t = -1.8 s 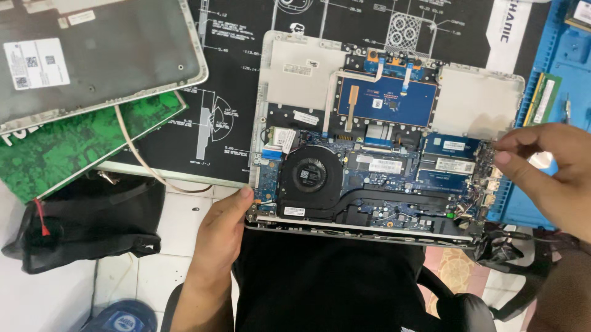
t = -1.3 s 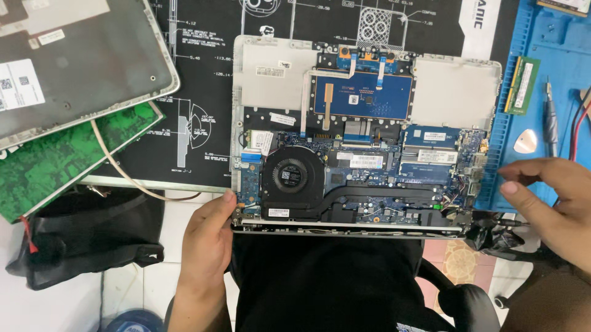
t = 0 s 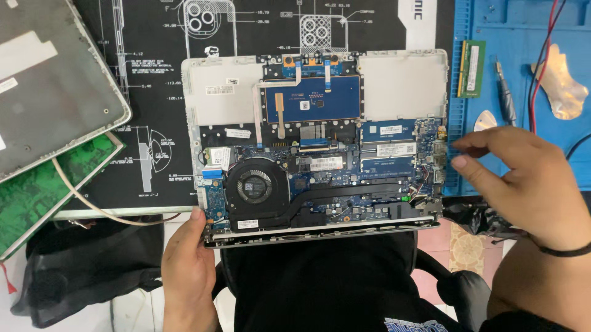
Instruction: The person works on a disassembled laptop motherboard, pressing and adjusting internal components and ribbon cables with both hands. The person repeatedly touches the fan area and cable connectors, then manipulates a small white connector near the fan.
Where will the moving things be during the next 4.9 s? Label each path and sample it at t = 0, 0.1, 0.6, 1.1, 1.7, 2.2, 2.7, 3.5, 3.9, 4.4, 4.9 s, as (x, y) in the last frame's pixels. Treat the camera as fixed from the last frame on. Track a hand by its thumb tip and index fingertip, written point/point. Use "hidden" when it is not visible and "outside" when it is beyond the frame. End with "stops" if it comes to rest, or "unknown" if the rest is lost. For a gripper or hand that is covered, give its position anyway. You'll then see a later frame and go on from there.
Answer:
green RAM stick with white label: (471, 69) (471, 69) (469, 60) (477, 51) outside outside stops
left hand: (192, 214)/(212, 207) (190, 215)/(212, 209) (204, 214)/(198, 196) (209, 214)/(208, 195) (210, 223)/(204, 198) (203, 210)/(223, 209) (199, 209)/(213, 208) (191, 209)/(202, 210) (184, 220)/(180, 208) (211, 242)/(187, 224) (268, 241)/(199, 168)
right hand: (456, 160)/(465, 145) (454, 163)/(460, 146) (450, 64)/(482, 54) (467, 58)/(480, 33) outside (506, 68)/(513, 51) (460, 214)/(461, 195) (449, 211)/(453, 201) (439, 212)/(441, 203) (439, 211)/(444, 202) (449, 207)/(453, 196)

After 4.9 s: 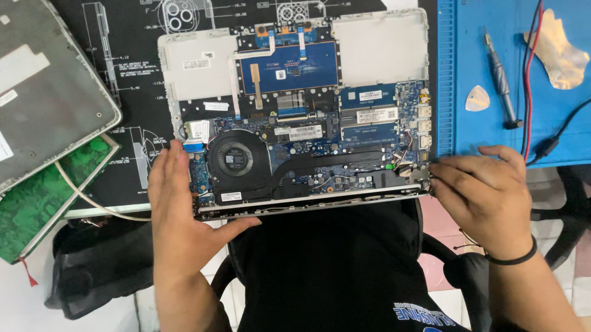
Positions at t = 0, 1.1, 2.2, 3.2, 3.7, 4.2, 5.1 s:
left hand: (255, 220)/(179, 149) (265, 228)/(214, 162) (268, 228)/(219, 166) (262, 228)/(218, 172) unknown
right hand: (434, 179)/(437, 167) (451, 184)/(458, 179) (358, 184)/(361, 152) (404, 174)/(413, 134) (424, 183)/(424, 167) (427, 182)/(432, 153) (365, 203)/(352, 137)

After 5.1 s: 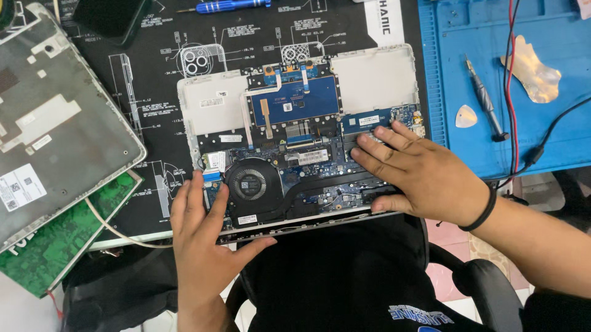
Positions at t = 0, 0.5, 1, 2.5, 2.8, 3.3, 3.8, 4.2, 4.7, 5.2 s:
right hand: (372, 211)/(356, 151) (366, 223)/(353, 160) (359, 227)/(349, 165) (314, 252)/(310, 179) (313, 251)/(306, 179) (312, 250)/(306, 179) (313, 250)/(305, 180) (329, 254)/(326, 180) (343, 249)/(347, 173) (334, 255)/(334, 179)

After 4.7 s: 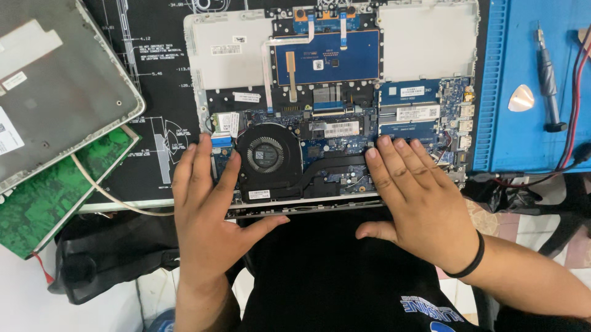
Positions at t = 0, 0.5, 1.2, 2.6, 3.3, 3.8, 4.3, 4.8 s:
right hand: (356, 232)/(372, 151) (347, 239)/(357, 158) (325, 248)/(323, 168) (361, 232)/(384, 153) (329, 262)/(338, 185) (328, 259)/(335, 186) (373, 231)/(408, 148) (395, 202)/(442, 123)

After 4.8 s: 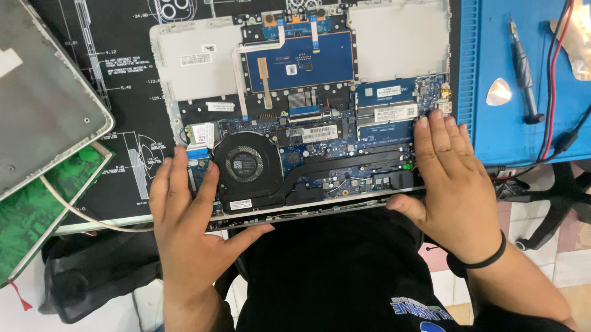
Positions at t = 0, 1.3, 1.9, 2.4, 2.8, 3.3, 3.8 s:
left hand: (268, 225)/(214, 167) (276, 221)/(205, 157) (280, 223)/(162, 160) (279, 222)/(167, 161) (278, 222)/(174, 160) (277, 222)/(181, 157) (277, 224)/(185, 157)
right hand: (381, 202)/(422, 121) (391, 154)/(430, 80) (398, 156)/(439, 86) (389, 176)/(436, 99) (390, 173)/(436, 99) (378, 205)/(419, 122) (347, 241)/(364, 167)

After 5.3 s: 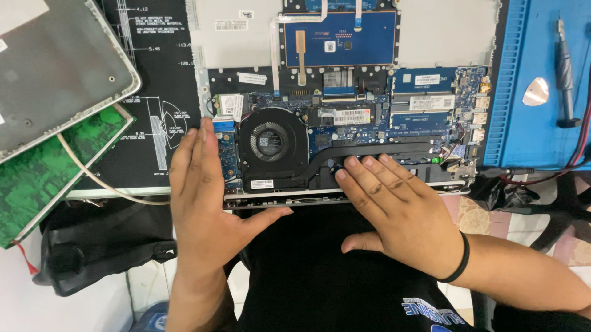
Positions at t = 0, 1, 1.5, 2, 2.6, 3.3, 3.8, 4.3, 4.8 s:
right hand: (341, 245)/(341, 173) (329, 245)/(324, 175) (382, 224)/(421, 144) (383, 220)/(424, 145) (408, 181)/(468, 93) (396, 172)/(458, 84) (396, 171)/(459, 82) (408, 164)/(459, 79) (325, 202)/(345, 101)

